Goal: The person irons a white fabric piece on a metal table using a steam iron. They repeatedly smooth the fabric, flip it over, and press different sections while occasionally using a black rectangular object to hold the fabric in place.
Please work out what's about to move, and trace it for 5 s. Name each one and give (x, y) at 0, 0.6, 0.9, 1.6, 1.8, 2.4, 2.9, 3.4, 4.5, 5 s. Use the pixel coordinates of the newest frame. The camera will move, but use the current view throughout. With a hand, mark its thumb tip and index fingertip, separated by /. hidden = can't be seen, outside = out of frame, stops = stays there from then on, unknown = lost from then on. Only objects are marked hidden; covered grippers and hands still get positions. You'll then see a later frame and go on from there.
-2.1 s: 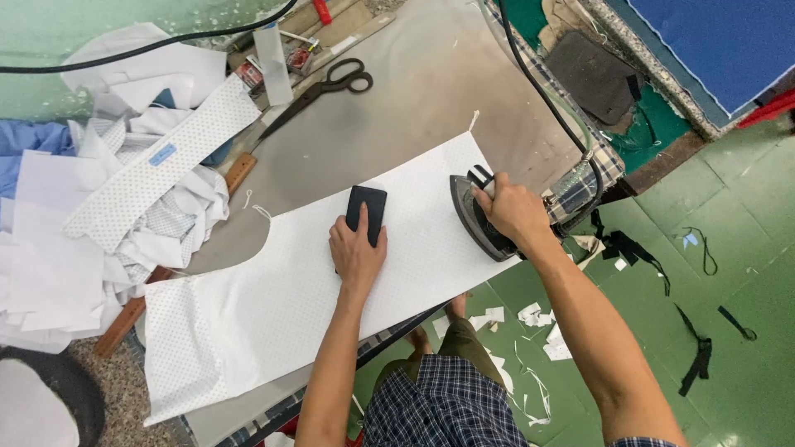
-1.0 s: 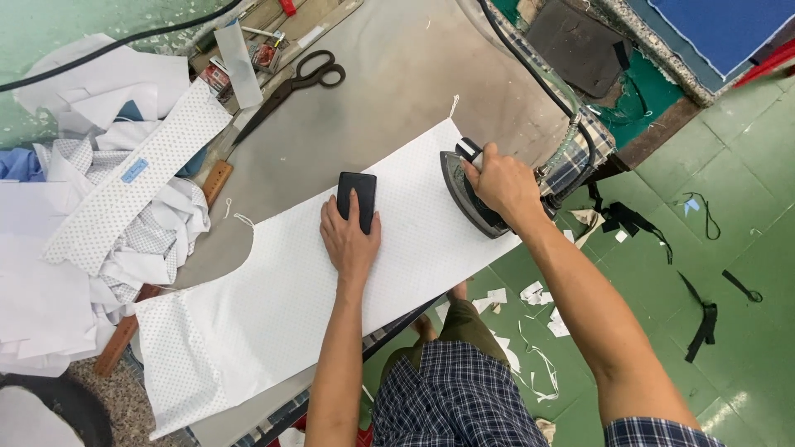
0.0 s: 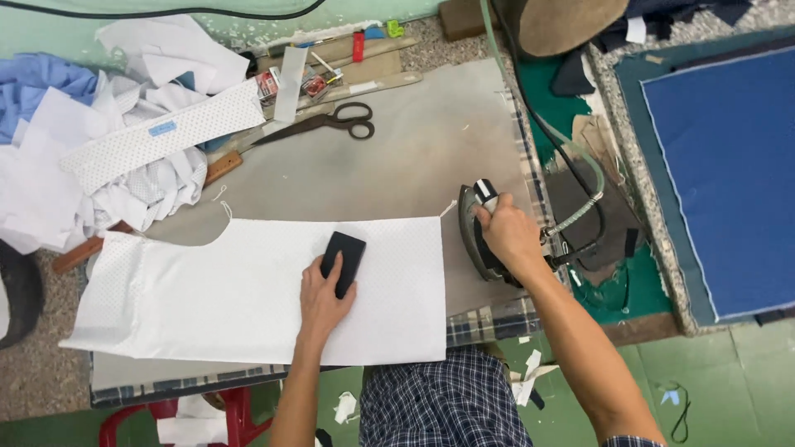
steam iron: (489, 233) (505, 156) stops
black rectangular block: (339, 267) (339, 267) (339, 267) (339, 267) (339, 267) (339, 267) (339, 267) (327, 241) (323, 257) (323, 257)
large dark scissors: (320, 122) (320, 122) (320, 122) (452, 182) (501, 247) (500, 257) (492, 257) (460, 238) (284, 194) (319, 165)
left hand: (352, 283)/(341, 253) (378, 255)/(369, 230) (325, 241)/(306, 224) (330, 241)/(312, 223) (330, 239)/(311, 221) (332, 242)/(312, 224) (330, 241)/(311, 223) (332, 245)/(311, 229) (251, 255)/(228, 244) (245, 248)/(233, 240)
right hand: (476, 210)/(499, 212) (440, 137)/(443, 114) (367, 144)/(353, 127) (477, 239)/(474, 204) (523, 293)/(520, 279) (520, 285)/(529, 299) (507, 288)/(509, 289) (476, 264)/(484, 266) (303, 209)/(315, 191) (335, 190)/(348, 162)

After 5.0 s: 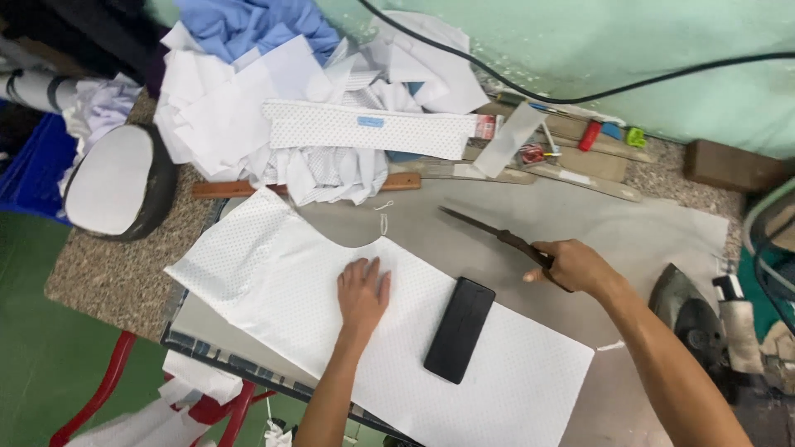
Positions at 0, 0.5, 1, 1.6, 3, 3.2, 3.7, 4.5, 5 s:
steam iron: (706, 329) (706, 329) (722, 397) (765, 420) (757, 412) stops
white dotted fabric piece: (379, 325) (379, 325) (379, 325) (379, 325) (379, 325) (379, 325) (399, 325) (387, 323) (390, 323)
black rectangular block: (460, 329) (460, 329) (460, 329) (460, 329) (563, 205) (553, 194) stops
large dark scissors: (507, 237) (586, 180) stops
looped white thread scrap: (383, 223) (429, 222) hidden hidden hidden hidden hidden hidden hidden
left hand: (389, 275)/(379, 259) (429, 224)/(426, 223) (607, 348)/(604, 336) (632, 431)/(635, 406) (547, 221)/(574, 207) (528, 259)/(532, 244) (353, 278)/(348, 273) (314, 238)/(316, 224) (316, 236)/(320, 222)
right hand: (519, 276)/(534, 248) (654, 279)/(647, 263) (757, 396)/(767, 377) outside (607, 393)/(613, 382) (580, 362)/(581, 354) (482, 348)/(487, 335) (465, 345)/(472, 330) (465, 357)/(473, 343)

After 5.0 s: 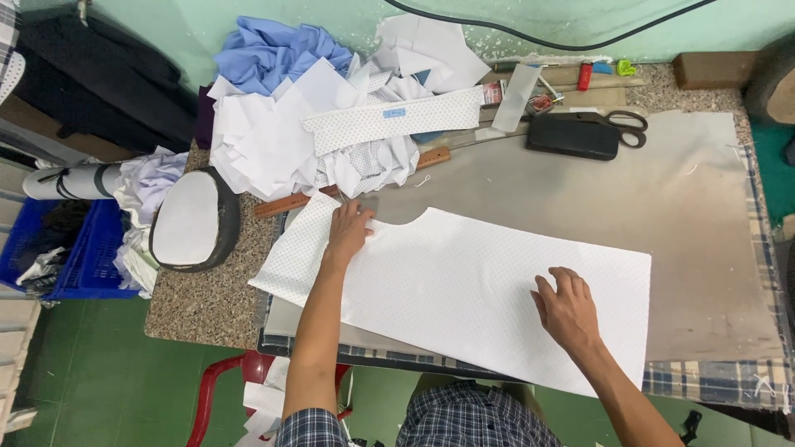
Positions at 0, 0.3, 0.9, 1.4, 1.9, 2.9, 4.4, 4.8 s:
white dotted fabric piece: (457, 288) (454, 287) (449, 285) (450, 290) (506, 306) (338, 246) (521, 242) (518, 231)
left hand: (370, 229)/(371, 217) (380, 230)/(379, 219) (381, 232)/(382, 221) (384, 250)/(385, 250) (439, 311)/(432, 310) unknown
right hand: (537, 294)/(540, 280) (523, 290)/(524, 277) (464, 283)/(465, 270) (436, 276)/(433, 260) (453, 361)/(474, 343) (496, 402)/(506, 398) (672, 356)/(692, 330) (594, 260)/(611, 238)

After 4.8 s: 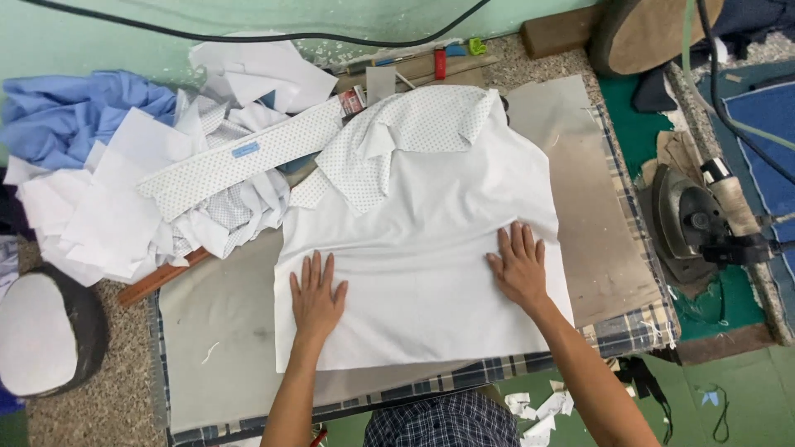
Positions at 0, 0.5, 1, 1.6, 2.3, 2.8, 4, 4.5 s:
steam iron: (699, 217) (699, 217) (699, 217) (689, 233) (448, 325) (434, 327) (411, 328) (410, 332)
white dotted fabric piece: (420, 236) (421, 227) (415, 217) stops
left hand: (346, 281)/(332, 254) (325, 326)/(300, 302) (566, 299)/(538, 270) (473, 343)/(434, 325) (329, 338)/(299, 324) (307, 346)/(273, 343) (313, 356)/(282, 347) (300, 370)/(264, 372)
right hand: (490, 254)/(502, 227) (512, 287)/(520, 256) (719, 240)/(745, 211) (680, 218)/(684, 206) (431, 350)/(431, 320) (413, 350)/(415, 320) (386, 351)/(396, 325) (385, 356)/(394, 328)

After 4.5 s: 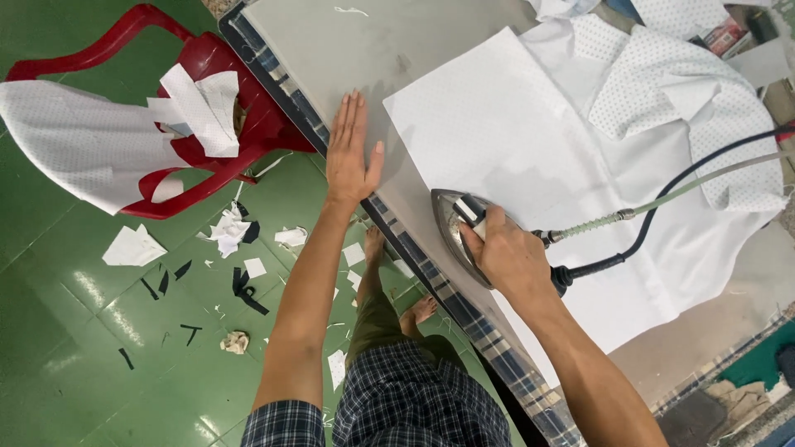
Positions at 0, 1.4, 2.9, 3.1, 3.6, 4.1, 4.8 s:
steam iron: (484, 241) (543, 294) (582, 333) (615, 375) (672, 395) stops
white dotted fabric piece: (578, 174) (578, 174) (578, 174) (578, 174) (578, 174) (576, 191) (517, 234)
left hand: (383, 139)/(366, 97) (477, 143)/(487, 103) (525, 177)/(545, 140) (530, 178)/(547, 140) (497, 193)/(507, 148) (486, 133)/(493, 86) (377, 217)/(383, 177)
right hand: (462, 229)/(490, 224) (534, 288)/(553, 285) (633, 330)/(621, 355) (673, 377)/(656, 397) (666, 414)/(724, 432) (560, 288)/(594, 282) (471, 370)/(504, 359)

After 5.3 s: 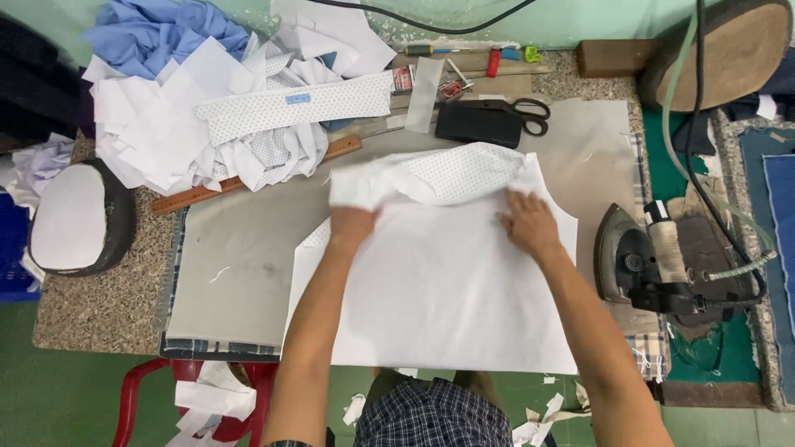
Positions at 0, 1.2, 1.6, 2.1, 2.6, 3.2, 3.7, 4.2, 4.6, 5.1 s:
steam iron: (640, 258) (640, 258) (640, 258) (633, 257) (567, 292) (335, 308) (304, 227) (293, 203) (313, 212) (282, 307)
white dotted fabric piece: (435, 261) (433, 248) (428, 243) stops
left hand: (382, 208)/(363, 190) (367, 220)/(353, 197) (380, 240)/(366, 211) (568, 338)/(560, 297) (429, 318)/(411, 286) (292, 312)/(260, 300) (290, 303)/(252, 294) (288, 302)/(250, 294) (273, 315)/(237, 305) (234, 392)/(202, 378)
right hand: (501, 215)/(512, 193) (491, 223)/(500, 203) (560, 238)/(576, 218) (655, 255)/(677, 235) (562, 292)/(577, 271) (300, 318)/(315, 297) (274, 230)/(287, 209) (262, 203)/(278, 184) (272, 192)/(301, 181) (237, 295)/(271, 282)

